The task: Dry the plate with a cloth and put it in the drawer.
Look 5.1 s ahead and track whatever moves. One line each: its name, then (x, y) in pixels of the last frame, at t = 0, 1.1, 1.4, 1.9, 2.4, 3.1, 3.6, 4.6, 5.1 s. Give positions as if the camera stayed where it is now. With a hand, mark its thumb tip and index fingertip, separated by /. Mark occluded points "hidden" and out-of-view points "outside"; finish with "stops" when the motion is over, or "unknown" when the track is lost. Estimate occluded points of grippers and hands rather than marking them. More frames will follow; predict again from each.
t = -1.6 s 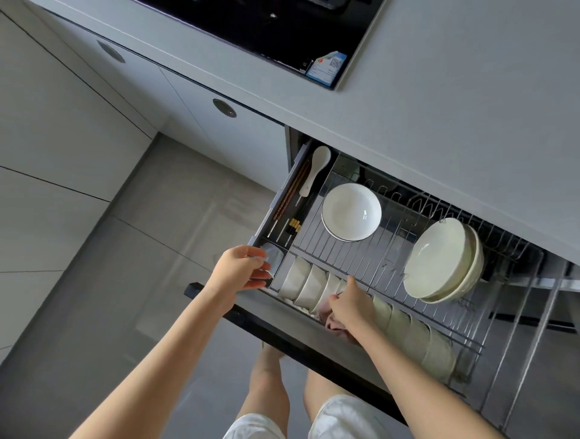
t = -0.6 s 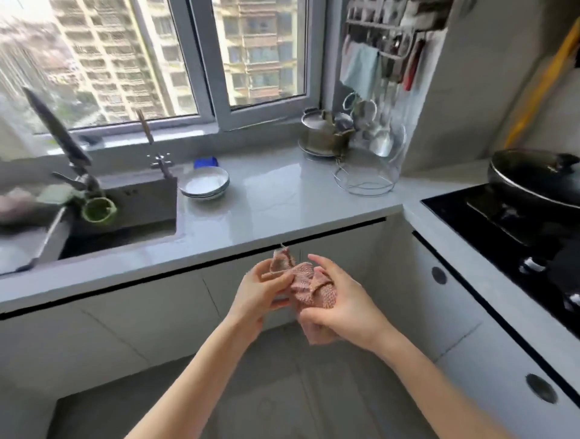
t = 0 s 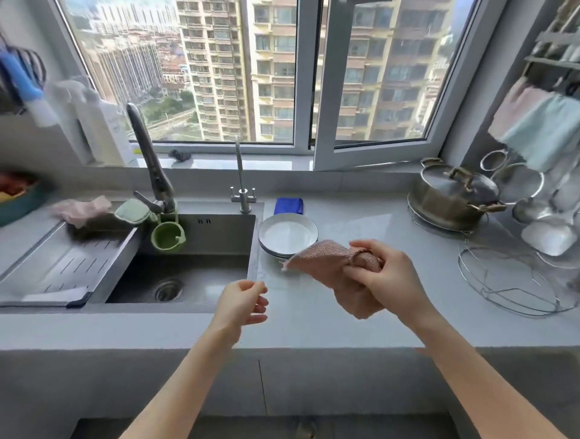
pink dish cloth: (343, 273) (341, 202) (341, 201) (324, 189) (294, 192) (293, 180) (306, 208) (309, 203) (300, 187)
white plate with dark rim: (288, 233) (284, 228) (278, 215) (284, 198) (297, 198) (291, 197) (286, 181) (288, 183) (288, 211)
left hand: (261, 282)/(267, 292) (256, 234)/(256, 232) (260, 211)/(257, 201) (283, 176)/(281, 181) (289, 173)/(294, 179) (289, 171)/(289, 177) (270, 174)/(273, 166) (257, 173)/(273, 184) (284, 175)/(277, 193)
right hand: (344, 271)/(345, 245) (343, 199)/(347, 189) (344, 197)/(348, 187) (329, 194)/(335, 176) (290, 179)/(308, 182) (278, 177)/(296, 149) (300, 197)/(308, 199) (308, 192)/(314, 195) (289, 187)/(294, 175)

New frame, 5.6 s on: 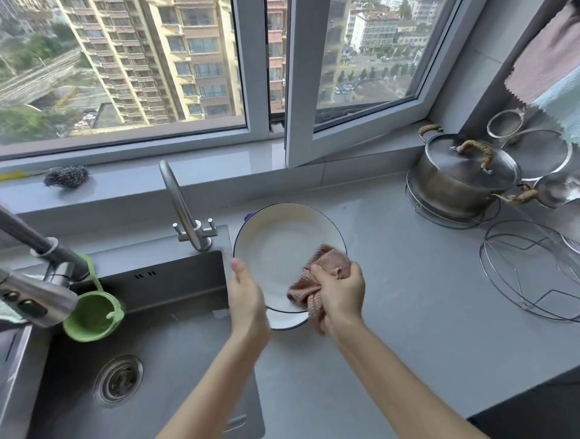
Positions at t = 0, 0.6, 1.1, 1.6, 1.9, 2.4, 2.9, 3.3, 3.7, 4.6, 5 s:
pink dish cloth: (317, 279) (315, 276) (319, 259) (361, 224) (361, 206) (391, 243) (573, 436) outside hidden hidden hidden
white plate with dark rim: (290, 258) (285, 257) (296, 251) (311, 235) (333, 194) (339, 183) (467, 274) outside hidden hidden hidden
left hand: (231, 255)/(249, 251) (238, 237)/(241, 265) (278, 282)/(290, 273) (299, 267)/(305, 272) (322, 248)/(337, 245) (298, 191)/(301, 196) (425, 268)/(423, 264) outside unknown
right hand: (310, 265)/(328, 265) (308, 262)/(328, 261) (303, 257)/(326, 226) (373, 177)/(359, 170) (370, 178)/(370, 157) (424, 212)/(418, 196) (553, 385)/outside outside unknown

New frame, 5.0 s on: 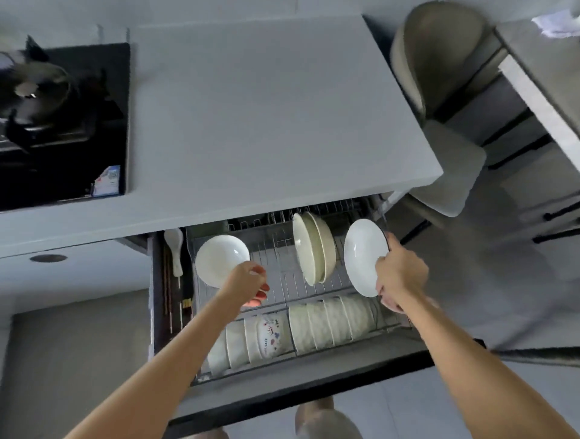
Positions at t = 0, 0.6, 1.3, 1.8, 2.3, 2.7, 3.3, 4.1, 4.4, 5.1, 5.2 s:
pink dish cloth: (395, 303) (381, 268) (346, 272) (351, 264) (206, 292) outside hidden hidden hidden hidden hidden
white plate with dark rim: (366, 257) (338, 241) (327, 240) (331, 236) (331, 236) hidden hidden hidden hidden hidden hidden
left hand: (261, 276)/(268, 275) (276, 284)/(282, 282) (281, 278)/(284, 278) (270, 268)/(273, 269) (193, 302)/(192, 289) outside unknown
right hand: (388, 256)/(388, 235) (349, 238)/(348, 219) (330, 251)/(328, 225) (331, 236)/(344, 217) (202, 282)/(183, 258) outside unknown

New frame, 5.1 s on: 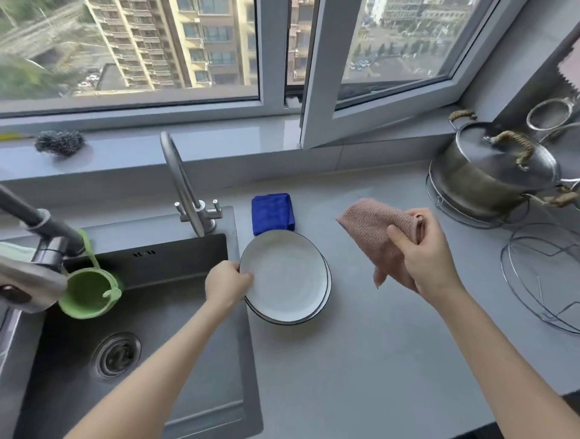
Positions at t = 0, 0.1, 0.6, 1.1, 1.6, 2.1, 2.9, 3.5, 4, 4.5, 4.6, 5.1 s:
pink dish cloth: (381, 237) (378, 233) (362, 232) (287, 264) (315, 254) (325, 271) (335, 255) (313, 250) (329, 313) (335, 306) (360, 300) (365, 260)
white plate with dark rim: (284, 276) (283, 273) (281, 267) (296, 278) (307, 298) (307, 236) (313, 299) (311, 284) (323, 298) (329, 287) (325, 285) (327, 310)
left hand: (245, 280)/(241, 286) (245, 272)/(237, 273) (269, 228)/(264, 229) (267, 229)/(277, 252) (296, 232)/(279, 266) (277, 200)/(278, 185) (283, 228)/(266, 258) (257, 231)/(282, 245) (270, 230)/(295, 255) (270, 223)/(289, 257) (270, 223)/(283, 246) (289, 226)/(295, 255)
right hand: (388, 226)/(400, 221) (386, 221)/(397, 207) (371, 225)/(375, 199) (278, 266)/(288, 223) (303, 250)/(307, 215) (327, 230)/(332, 228) (316, 238)/(323, 212) (312, 261)/(319, 228) (280, 321)/(269, 291) (297, 323)/(289, 274) (332, 309)/(330, 276) (353, 270)/(338, 219)

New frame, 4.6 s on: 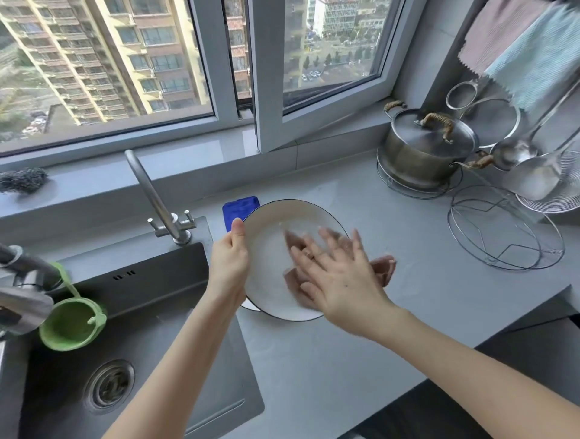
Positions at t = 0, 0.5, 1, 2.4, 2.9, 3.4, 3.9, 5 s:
pink dish cloth: (326, 267) (321, 228) (333, 250) outside outside hidden hidden hidden
white plate with dark rim: (295, 260) (298, 279) (290, 271) (512, 375) outside outside hidden hidden
left hand: (237, 214)/(252, 234) (253, 212)/(264, 239) (227, 229)/(242, 245) (458, 369)/(455, 364) outside outside unknown
right hand: (303, 278)/(299, 254) (313, 239)/(292, 198) (321, 251)/(320, 220) outside outside unknown

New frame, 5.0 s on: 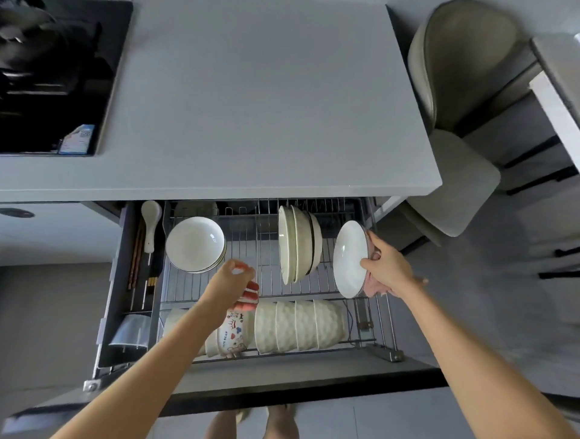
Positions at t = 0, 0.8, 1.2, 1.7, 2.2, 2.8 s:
pink dish cloth: (377, 282) (338, 257) (329, 260) (258, 253) outside hidden
white plate with dark rim: (352, 259) (322, 239) (318, 240) hidden hidden hidden
left hand: (254, 270)/(254, 269) (231, 259)/(231, 260) (224, 263)/(225, 264) (215, 259)/(205, 241) outside unknown
right hand: (362, 261)/(366, 228) (314, 235)/(324, 215) (308, 237)/(318, 218) (234, 239)/(249, 181) outside unknown

